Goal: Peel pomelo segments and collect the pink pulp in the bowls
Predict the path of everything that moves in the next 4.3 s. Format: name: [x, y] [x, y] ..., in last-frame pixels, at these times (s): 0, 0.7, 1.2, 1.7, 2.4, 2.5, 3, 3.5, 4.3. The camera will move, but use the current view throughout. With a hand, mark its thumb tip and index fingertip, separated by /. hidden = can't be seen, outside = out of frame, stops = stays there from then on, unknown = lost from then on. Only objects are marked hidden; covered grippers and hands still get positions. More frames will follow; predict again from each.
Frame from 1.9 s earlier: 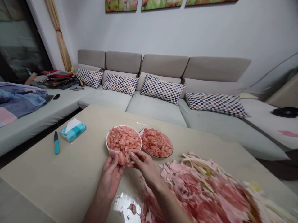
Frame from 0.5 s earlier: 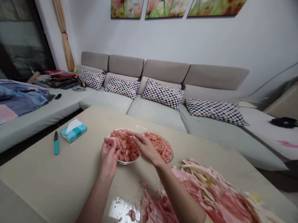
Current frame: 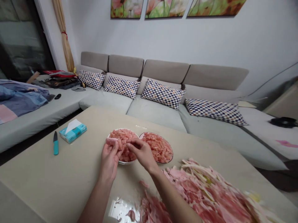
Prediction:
pink pomelo segment: [114, 143] [110, 143] [113, 144] [111, 144] [113, 146] [114, 146] [116, 145] [119, 147] [133, 173]
left hand: [119, 142]/[116, 140] [114, 142]/[113, 140] [116, 143]/[116, 141] [112, 142]/[112, 141] [113, 143]/[116, 141] [113, 143]/[115, 142] [119, 145]/[118, 141] [124, 149]/[121, 141] [137, 174]/[137, 168]
right hand: [126, 144]/[125, 143] [131, 140]/[128, 138] [121, 148]/[120, 145] [125, 143]/[124, 146] [119, 151]/[117, 147] [120, 151]/[117, 151] [130, 140]/[124, 138] [130, 146]/[125, 147] [144, 179]/[141, 183]

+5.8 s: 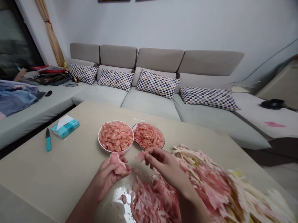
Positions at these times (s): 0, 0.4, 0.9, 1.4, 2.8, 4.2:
pink pomelo segment: [119, 165] [118, 167] [116, 166] [115, 166] [119, 159] [109, 161]
thin pink pomelo membrane piece: [141, 156] [128, 160] [128, 157] [137, 151] hidden hidden
left hand: [120, 161]/[123, 154] [130, 168]/[127, 160] [128, 166]/[124, 164] [129, 169]/[124, 166] [114, 153]/[120, 146] [106, 153]/[107, 151]
right hand: [146, 153]/[146, 158] [132, 157]/[131, 162] [131, 154]/[130, 159] [140, 150]/[139, 156] [143, 176]/[137, 178] [127, 144]/[122, 143]

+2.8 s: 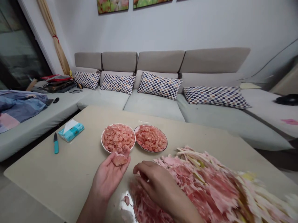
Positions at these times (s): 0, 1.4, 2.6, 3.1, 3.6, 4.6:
pink pomelo segment: [120, 160] [111, 162] [123, 160] [126, 164] [125, 164] [125, 168]
left hand: [115, 154]/[121, 148] [108, 154]/[108, 152] [123, 162]/[121, 152] [125, 165]/[124, 155] [126, 163]/[129, 156] [125, 161]/[130, 157]
right hand: [142, 175]/[137, 178] [127, 145]/[122, 144] [129, 164]/[126, 164] [131, 167]/[131, 170] [130, 172]/[130, 174] [141, 159]/[135, 155]

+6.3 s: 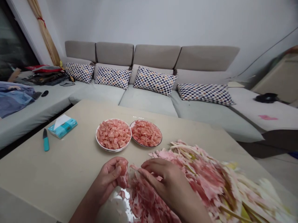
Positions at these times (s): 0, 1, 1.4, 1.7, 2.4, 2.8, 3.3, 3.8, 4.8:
pink pomelo segment: [122, 171] [124, 165] [124, 166] [124, 168] [124, 170] [124, 170] [122, 167] [120, 165] [123, 165]
left hand: [122, 167]/[126, 165] [129, 168]/[127, 162] [129, 169]/[127, 162] [128, 171]/[127, 163] [127, 172]/[129, 166] [128, 171]/[130, 162] [122, 167]/[124, 159] [120, 165]/[122, 159] [126, 168]/[123, 158]
right hand: [142, 167]/[142, 175] [141, 169]/[135, 167] [136, 166]/[132, 166] [134, 167]/[132, 167] [134, 166]/[132, 171] [136, 166]/[131, 170] [142, 165]/[139, 168] [139, 169]/[134, 171] [131, 170]/[129, 159]

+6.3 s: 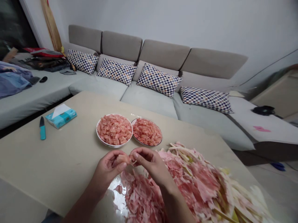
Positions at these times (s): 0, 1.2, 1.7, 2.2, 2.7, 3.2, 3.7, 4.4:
pink pomelo segment: [123, 160] [114, 123] [111, 119] [111, 120] [109, 117] [107, 119] [107, 120] [108, 121]
left hand: [126, 163]/[125, 155] [114, 121]/[113, 124] [113, 119]/[114, 121] [113, 121]/[114, 121] [111, 118]/[110, 118] [111, 119]/[111, 119] [110, 120]/[110, 121] [111, 121]/[110, 122]
right hand: [134, 153]/[132, 157] [120, 124]/[120, 125] [113, 122]/[114, 122] [114, 122]/[113, 123] [117, 117]/[116, 117] [110, 121]/[111, 122] [111, 120]/[110, 122] [113, 121]/[115, 122]

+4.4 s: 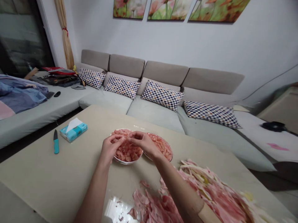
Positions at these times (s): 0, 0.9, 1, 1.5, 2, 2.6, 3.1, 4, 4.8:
pink pomelo segment: [122, 138] [119, 138] [119, 139] [119, 140] [122, 141] [116, 139] [119, 140] [113, 138] [138, 164]
left hand: [125, 138]/[124, 138] [124, 137]/[124, 137] [124, 137]/[124, 137] [125, 138]/[125, 138] [126, 140]/[127, 137] [121, 137]/[123, 136] [122, 141]/[125, 139] [117, 136]/[118, 133] [146, 163]/[148, 167]
right hand: [128, 138]/[129, 138] [130, 140]/[130, 139] [130, 141]/[130, 139] [131, 142]/[131, 140] [136, 140]/[135, 139] [133, 137]/[129, 135] [132, 136]/[128, 133] [128, 133]/[123, 129] [146, 186]/[143, 183]

